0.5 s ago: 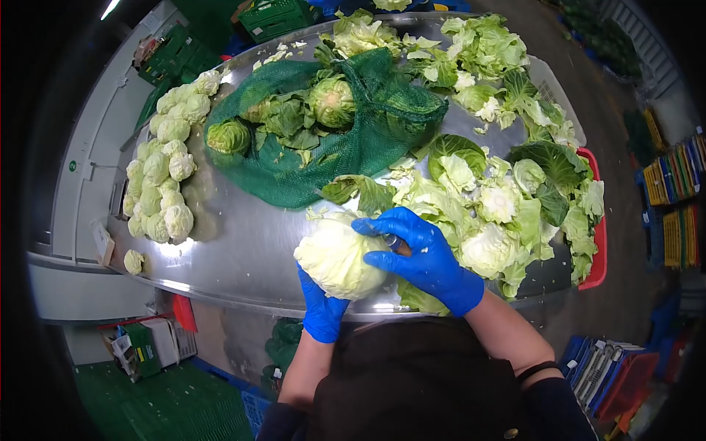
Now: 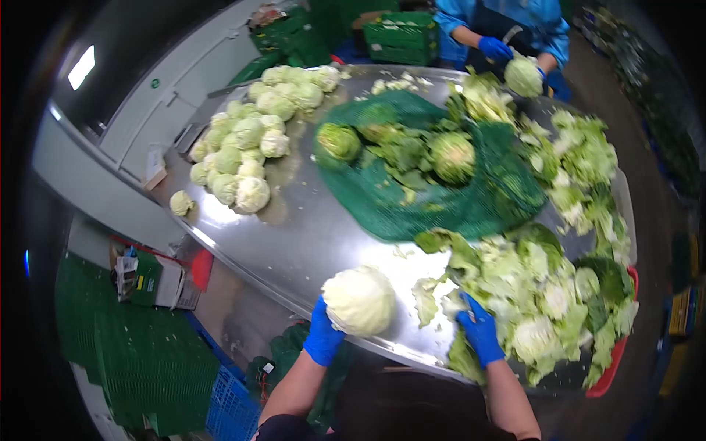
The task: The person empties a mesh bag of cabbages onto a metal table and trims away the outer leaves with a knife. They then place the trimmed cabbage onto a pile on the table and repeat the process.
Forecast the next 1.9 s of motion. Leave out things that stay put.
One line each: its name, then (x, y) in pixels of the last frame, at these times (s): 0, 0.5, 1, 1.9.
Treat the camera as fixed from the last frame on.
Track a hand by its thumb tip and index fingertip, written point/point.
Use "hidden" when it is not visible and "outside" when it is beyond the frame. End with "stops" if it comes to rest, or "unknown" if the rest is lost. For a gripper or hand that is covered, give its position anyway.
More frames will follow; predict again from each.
pale trimmed cabbage: (359, 301) (222, 181) (218, 130) (258, 116)
knife: (466, 305) (511, 289) (509, 295) (513, 290)
left hand: (323, 290)/(341, 279) (206, 190)/(219, 182) (200, 143)/(207, 143) (465, 178)/(462, 134)
right hand: (462, 311)/(465, 294) (500, 311)/(503, 300) (496, 304)/(499, 300) (501, 299)/(499, 298)

